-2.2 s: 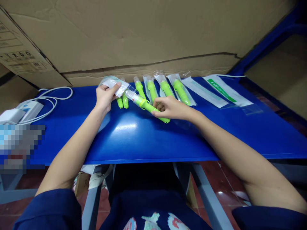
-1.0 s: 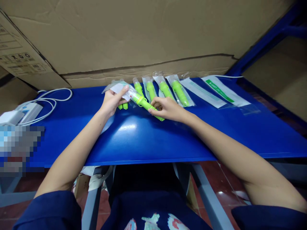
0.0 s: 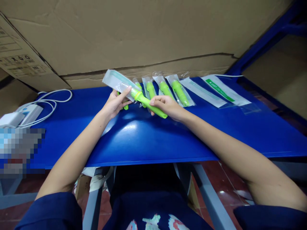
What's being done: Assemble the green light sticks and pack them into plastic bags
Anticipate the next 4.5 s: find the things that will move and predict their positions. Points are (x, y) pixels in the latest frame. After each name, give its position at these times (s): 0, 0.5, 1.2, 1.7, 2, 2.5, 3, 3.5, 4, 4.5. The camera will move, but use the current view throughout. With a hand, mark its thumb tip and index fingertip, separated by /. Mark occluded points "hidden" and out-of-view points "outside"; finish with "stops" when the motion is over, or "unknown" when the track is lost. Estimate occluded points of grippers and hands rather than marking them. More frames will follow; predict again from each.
green light stick with clear cap: (144, 100) (145, 99) (134, 92) (133, 90) (130, 88) (136, 93) (132, 90) (131, 91) (134, 92) (137, 92)
clear plastic bag with paper insert: (120, 84) (122, 86) (114, 87) (114, 84) (120, 85) (133, 93) (129, 91) (130, 93) (131, 90) (133, 89)
left hand: (134, 87)/(129, 87) (128, 80)/(129, 88) (121, 78)/(122, 87) (128, 80)/(129, 87) (135, 86)/(135, 91) (143, 96)/(142, 102) (139, 94)/(139, 99) (142, 101)/(141, 98) (145, 105)/(142, 102) (149, 109)/(144, 105)
right hand: (146, 103)/(150, 109) (146, 104)/(151, 106) (148, 101)/(154, 98) (148, 99)/(153, 99) (147, 100)/(154, 95) (142, 116)/(142, 98) (144, 105)/(144, 97) (150, 97)/(144, 97) (145, 109)/(149, 108) (144, 112)/(146, 101)

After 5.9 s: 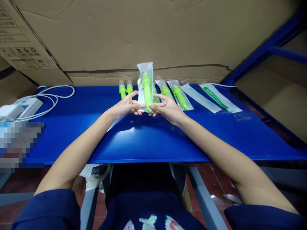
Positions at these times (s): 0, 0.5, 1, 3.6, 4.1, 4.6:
green light stick with clear cap: (147, 89) (150, 94) (161, 86) (148, 98) stops
clear plastic bag with paper insert: (146, 87) (149, 93) (160, 86) (146, 98) stops
green light stick with clear cap: (145, 89) (145, 89) (145, 89) (131, 93) (136, 95) (150, 91)
clear plastic bag with paper insert: (201, 99) (201, 99) (201, 99) (188, 82) (153, 100) (157, 101)
left hand: (146, 107)/(145, 97) (148, 107)/(146, 103) (144, 112)/(148, 105) (128, 95)/(128, 91) (137, 89)/(128, 82) unknown
right hand: (146, 106)/(147, 96) (150, 105)/(150, 97) (161, 94)/(160, 90) (189, 81)/(192, 82) (154, 99)/(158, 99) (156, 97)/(158, 98)

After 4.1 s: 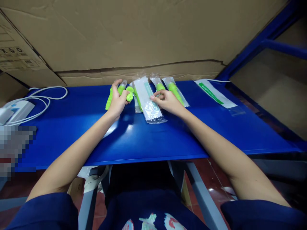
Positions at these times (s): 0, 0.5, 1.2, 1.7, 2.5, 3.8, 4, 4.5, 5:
green light stick with clear cap: (130, 95) (143, 90) (167, 81) (159, 87) (148, 102) (148, 102) (149, 99) (147, 106) (147, 107)
clear plastic bag with paper insert: (148, 99) (151, 100) (147, 100) (141, 92) (110, 71) (114, 84) (113, 86) (107, 82) (107, 86)
right hand: (149, 98)/(153, 98) (151, 95)/(153, 97) (152, 88)/(159, 97) (154, 95)/(158, 103) (147, 111)/(151, 113) (148, 111)/(152, 112) (151, 111)/(155, 111) (150, 115)/(155, 115) (152, 115)/(158, 115)

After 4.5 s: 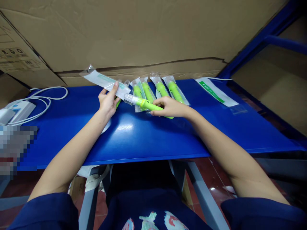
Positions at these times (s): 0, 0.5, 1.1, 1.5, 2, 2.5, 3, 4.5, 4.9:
green light stick with clear cap: (147, 105) (146, 106) (149, 102) (150, 102) (148, 102) (146, 104) (141, 101) (136, 96) (135, 97)
clear plastic bag with paper insert: (106, 82) (107, 86) (106, 80) (109, 87) (111, 88) (119, 88) (115, 86) (135, 96) (134, 98)
left hand: (118, 81)/(113, 85) (111, 79)/(109, 83) (126, 88)/(121, 84) (122, 83)/(118, 84) (127, 86)/(123, 87) (134, 90)/(132, 90) (128, 85)/(126, 88) (145, 106)/(146, 105) (144, 105)/(139, 95)
right hand: (150, 114)/(155, 114) (151, 115)/(158, 114) (152, 112)/(155, 111) (153, 112)/(158, 111) (152, 112)/(159, 110) (144, 111)/(150, 107) (145, 111)/(147, 103) (143, 112)/(142, 101) (144, 126)/(140, 105)

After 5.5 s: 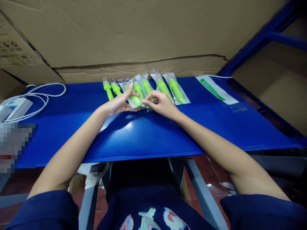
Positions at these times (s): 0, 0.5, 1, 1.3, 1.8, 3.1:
green light stick with clear cap: (135, 98) (130, 93) (126, 93) (126, 93) (124, 83) hidden
clear plastic bag with paper insert: (133, 96) (129, 93) (125, 92) (125, 91) (126, 79) (127, 86)
left hand: (139, 87)/(141, 97) (137, 103)/(139, 94) (126, 104)/(130, 93) (125, 106)/(128, 91) (122, 94)/(127, 86) (132, 104)/(130, 98)
right hand: (140, 103)/(146, 103) (141, 105)/(144, 99) (144, 104)/(143, 104) (145, 103)/(144, 104) (148, 101)/(147, 102) (143, 109)/(139, 104)

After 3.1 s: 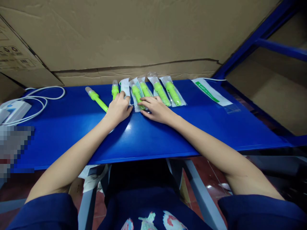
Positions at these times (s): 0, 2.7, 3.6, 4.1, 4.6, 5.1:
green light stick with clear cap: (115, 90) (116, 95) (125, 76) (160, 89) (172, 78) (216, 52)
clear plastic bag with green label: (212, 92) (169, 82) (145, 94) (145, 99) (149, 102) (147, 96)
left hand: (130, 106)/(129, 100) (119, 99)/(111, 91) (126, 94)/(120, 79) (148, 108)/(146, 96) (145, 99)/(144, 92) (149, 115)/(159, 101)
right hand: (141, 111)/(137, 106) (167, 92)/(176, 83) (150, 92)/(149, 88) (160, 75)/(150, 80) (178, 62)/(168, 76) (198, 51)/(204, 48)

